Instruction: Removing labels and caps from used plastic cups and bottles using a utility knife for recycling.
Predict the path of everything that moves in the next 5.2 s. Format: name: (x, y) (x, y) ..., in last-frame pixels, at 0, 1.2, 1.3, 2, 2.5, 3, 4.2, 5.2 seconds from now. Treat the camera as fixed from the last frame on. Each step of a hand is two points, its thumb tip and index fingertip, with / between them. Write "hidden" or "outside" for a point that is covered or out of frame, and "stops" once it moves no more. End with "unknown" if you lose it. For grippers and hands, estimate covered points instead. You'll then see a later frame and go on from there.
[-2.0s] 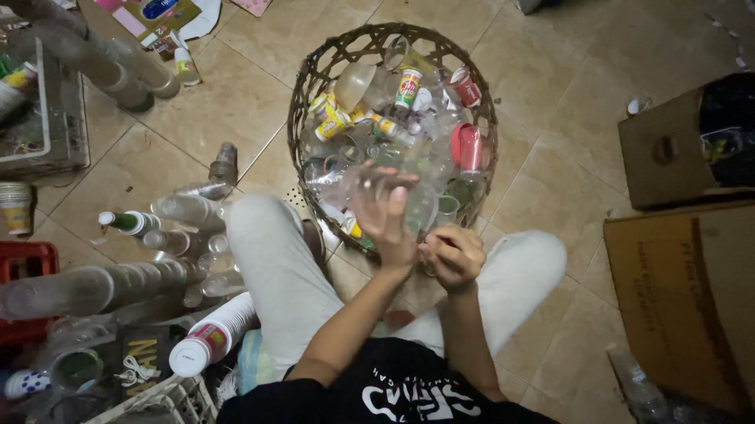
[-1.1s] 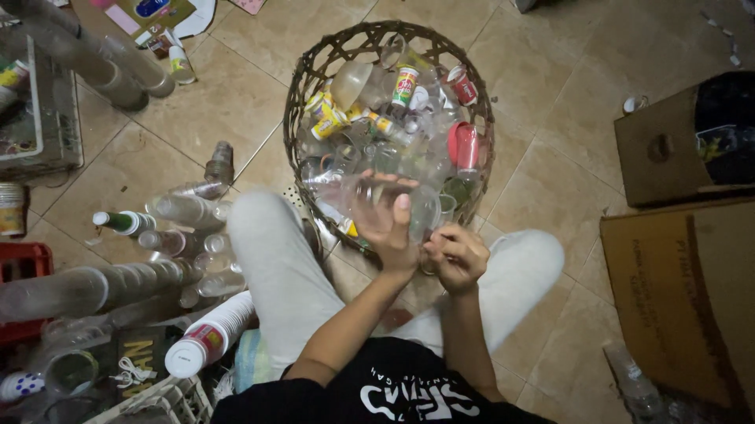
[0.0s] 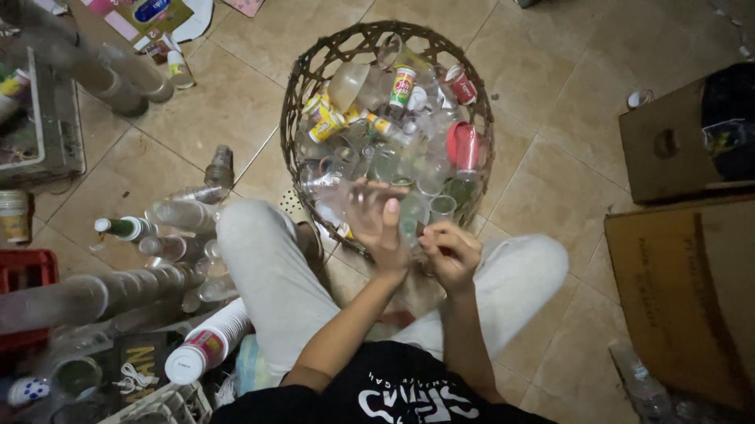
clear plastic cup: (382, 214) (399, 204) (408, 208) (393, 211) (384, 217) (386, 210) (386, 203) (388, 216)
left hand: (394, 201)/(362, 179) (411, 197)/(386, 167) (422, 202)/(396, 169) (403, 210)/(386, 174) (396, 210)/(370, 182) (399, 198)/(361, 179) (389, 209)/(362, 165) (419, 203)/(367, 186)
right hand: (420, 235)/(427, 244) (436, 234)/(442, 240) (443, 241)/(445, 243) (424, 242)/(430, 249) (428, 237)/(431, 238) (421, 231)/(429, 242) (425, 231)/(429, 238) (432, 221)/(437, 236)

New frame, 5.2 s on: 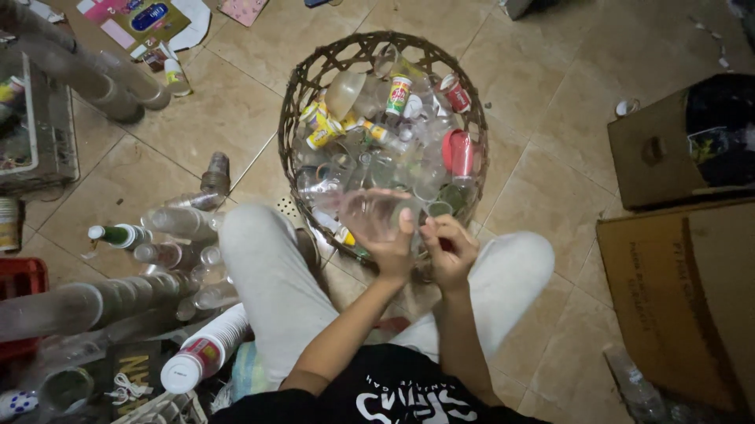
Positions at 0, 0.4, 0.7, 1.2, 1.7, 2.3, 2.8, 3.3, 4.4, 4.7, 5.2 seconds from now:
clear plastic cup: (381, 220) (384, 218) (386, 220) (382, 223) (379, 219) (380, 218) (385, 216) (355, 207) (348, 185) (360, 190) (381, 193)
left hand: (412, 207)/(359, 191) (412, 210)/(361, 187) (412, 209)/(363, 184) (410, 214)/(362, 190) (408, 214)/(355, 188) (411, 215)/(358, 190) (409, 216)/(368, 186) (383, 195)/(330, 180) (359, 191)/(337, 164) (375, 196)/(344, 157) (378, 189)/(390, 168)
right hand: (425, 225)/(430, 239) (426, 227)/(431, 237) (424, 233)/(429, 243) (422, 246)/(429, 253) (422, 244)/(429, 252) (421, 228)/(445, 224) (437, 227)/(464, 226) (415, 231)/(440, 217) (404, 232)/(434, 194) (424, 239)/(428, 223) (414, 247)/(416, 241)

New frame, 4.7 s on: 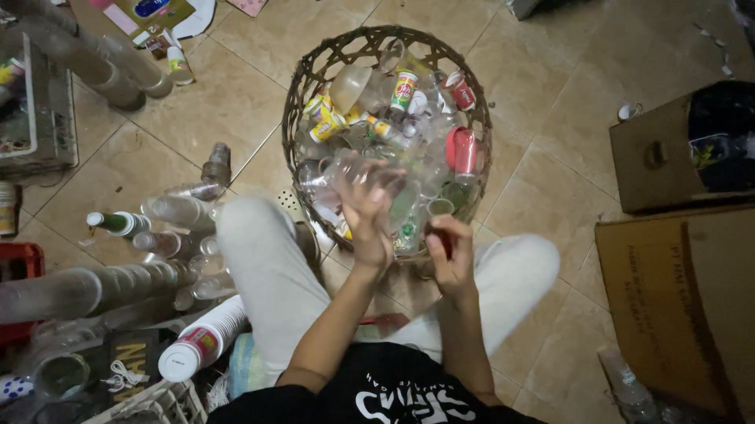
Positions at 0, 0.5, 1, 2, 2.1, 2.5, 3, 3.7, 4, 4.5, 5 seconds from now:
clear plastic cup: (367, 185) (387, 189) (396, 208) (394, 205) (397, 199) (383, 208) (389, 210) (383, 205) (380, 196) (392, 196) (396, 184)
red utility knife: (445, 241) (449, 248) (458, 252) (465, 244) (460, 246) (446, 254) (458, 246) (466, 241) (464, 240) (450, 170) (410, 155)
left hand: (382, 192)/(352, 151) (385, 185)/(397, 164) (396, 207)/(389, 171) (385, 194)/(404, 175) (387, 203)/(399, 172) (371, 197)/(380, 166) (380, 197)/(389, 176) (372, 179)/(387, 178) (363, 170)/(386, 167) (365, 193)/(377, 182) (403, 181)/(400, 179)
right hand: (428, 237)/(433, 221) (419, 245)/(421, 239) (418, 246)/(424, 248) (429, 236)/(434, 237) (427, 239)/(432, 241) (411, 248)/(418, 250) (424, 238)/(426, 237) (429, 233)/(431, 230) (433, 230)/(436, 226) (420, 163)/(424, 160) (392, 153)/(394, 150)

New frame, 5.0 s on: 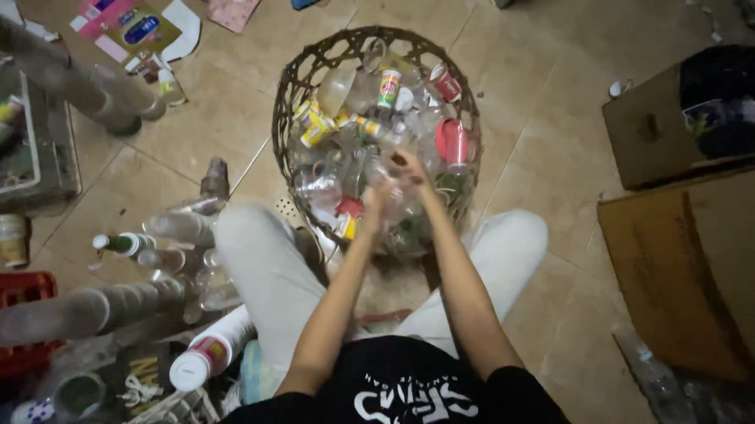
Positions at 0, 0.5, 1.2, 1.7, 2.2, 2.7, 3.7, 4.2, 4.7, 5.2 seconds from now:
clear plastic cup: (390, 192) (375, 167) (385, 227) (393, 234) (387, 242) (383, 214) (384, 226) (377, 203) (377, 208) (399, 228)
red utility knife: (403, 163) hidden hidden hidden hidden hidden hidden hidden (452, 251) (467, 245)
left hand: (397, 189)/(395, 187) (359, 151)/(375, 133) (424, 225)/(349, 179) (437, 242)/(364, 200) (431, 251)/(357, 203) (407, 207)/(382, 199) (414, 218)/(373, 192) (365, 193)/(374, 173) (364, 205)/(370, 175) (380, 204)/(399, 188)
right hand: (385, 162)/(387, 158) (432, 216)/(444, 217) (427, 258)/(431, 255) (445, 251)/(447, 252) (438, 274)/(442, 272) (406, 263)/(408, 261) (418, 259)/(422, 257) (436, 243)/(440, 243) (414, 249)/(419, 253) (443, 233)/(449, 237)

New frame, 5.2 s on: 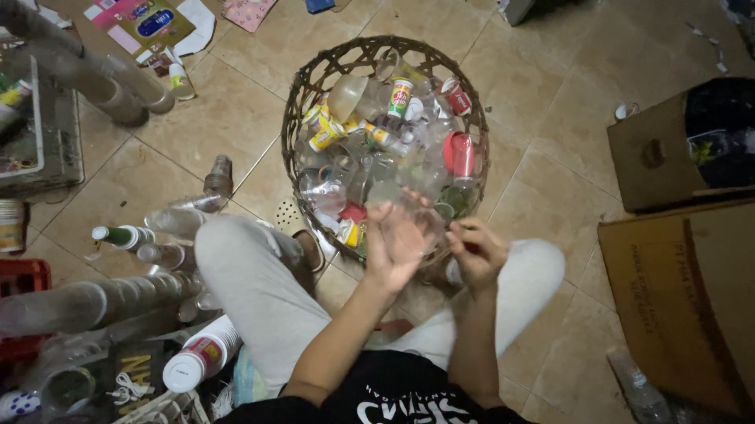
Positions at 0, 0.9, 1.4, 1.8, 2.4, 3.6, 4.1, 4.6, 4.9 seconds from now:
clear plastic cup: (405, 226) (393, 221) (403, 230) (408, 223) (383, 223) (378, 219) (356, 209) (384, 228) (383, 213)
red utility knife: (471, 245) (437, 254) (449, 252) hidden hidden hidden hidden (444, 255) (440, 250)
left hand: (387, 202)/(406, 187) (369, 198)/(390, 183) (381, 201)/(407, 193) (396, 200)/(406, 189) (396, 213)/(353, 194) (402, 205)/(354, 193) (384, 199)/(344, 185) (404, 225)/(356, 188) (394, 217)/(359, 183)
right hand: (448, 233)/(453, 238) (414, 261)/(417, 261) (430, 257)/(432, 251) (431, 261)/(433, 260) (415, 259)/(419, 256) (415, 246)/(420, 244) (442, 239)/(446, 242) (418, 260)/(427, 257) (412, 260)/(420, 255)

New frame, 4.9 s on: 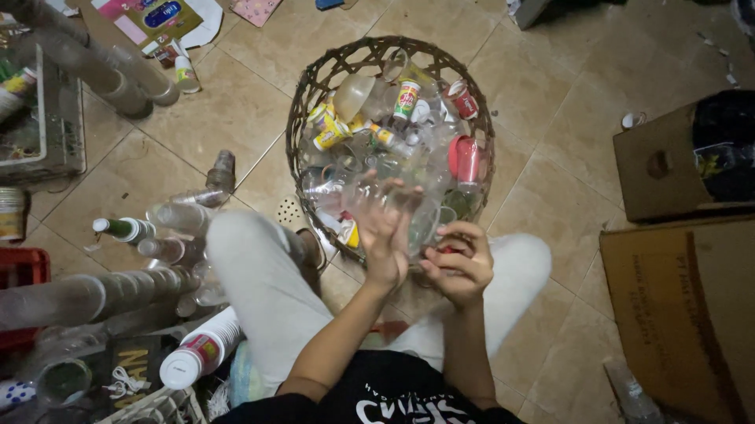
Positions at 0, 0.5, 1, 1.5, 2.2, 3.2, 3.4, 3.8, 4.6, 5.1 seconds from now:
clear plastic cup: (393, 210) (400, 217) (237, 219) (199, 267) (222, 261) hidden hidden hidden hidden hidden
red utility knife: (448, 250) (449, 245) (446, 259) (418, 252) (431, 257) (445, 246) (440, 246) (439, 245) (472, 203) (488, 231)
clear plastic cup: hidden hidden hidden hidden hidden hidden hidden (372, 188) (408, 164) (410, 177)
left hand: (406, 214)/(371, 178) (423, 217)/(382, 190) (227, 216)/(197, 198) (214, 257)/(163, 265) (264, 293)/(245, 280) (313, 192)/(292, 176) (396, 213)/(377, 184) (392, 211)/(372, 191) (434, 197)/(430, 163) (410, 185)/(410, 163)
right hand: (419, 258)/(428, 254) (431, 244)/(434, 249) (421, 225)/(431, 215) (399, 225)/(400, 219) (412, 233)/(413, 227) (430, 252)/(433, 222) (421, 244)/(429, 216) (425, 240)/(430, 219) (442, 190)/(479, 174) (484, 229)/(498, 205)

